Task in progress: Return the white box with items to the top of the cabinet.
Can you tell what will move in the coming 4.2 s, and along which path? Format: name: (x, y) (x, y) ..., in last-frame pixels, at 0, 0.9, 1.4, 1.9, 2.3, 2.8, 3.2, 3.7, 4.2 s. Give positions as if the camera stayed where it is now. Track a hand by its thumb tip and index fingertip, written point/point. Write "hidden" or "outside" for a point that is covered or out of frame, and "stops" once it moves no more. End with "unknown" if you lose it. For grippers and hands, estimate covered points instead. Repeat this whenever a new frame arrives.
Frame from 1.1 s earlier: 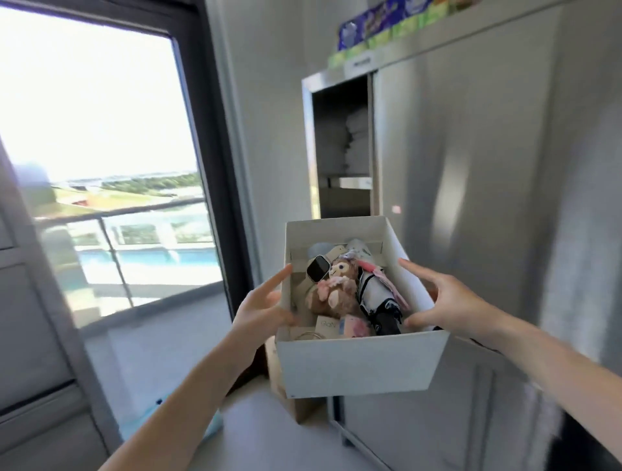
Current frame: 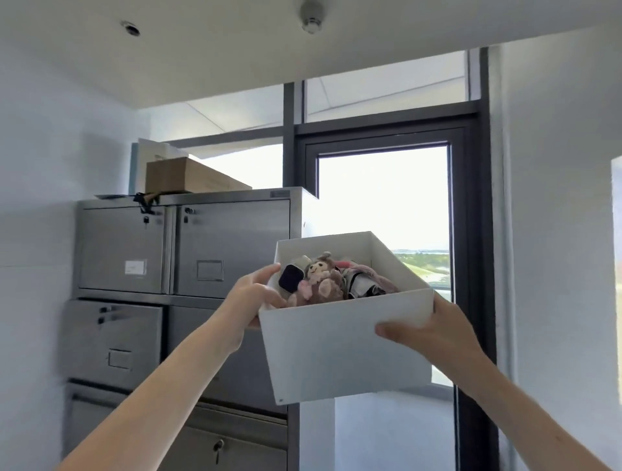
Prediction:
white box filled with toys and small items: (345, 320) (300, 159) (276, 166) (271, 168) (272, 164) (271, 166) stops
left hand: (283, 304)/(285, 265) (253, 146)/(247, 130) (241, 152)/(242, 145) (242, 155)/(243, 151) (245, 145)/(238, 142) (253, 170)/(245, 152) (253, 175)/(247, 160) (253, 179)/(247, 165) (253, 182)/(248, 169)
right hand: (375, 332)/(393, 301) (324, 141)/(336, 130) (289, 152)/(301, 144) (283, 155)/(293, 151) (288, 162)/(303, 139) (287, 172)/(292, 153) (286, 174)/(293, 156) (285, 178)/(291, 160) (285, 180)/(291, 162)

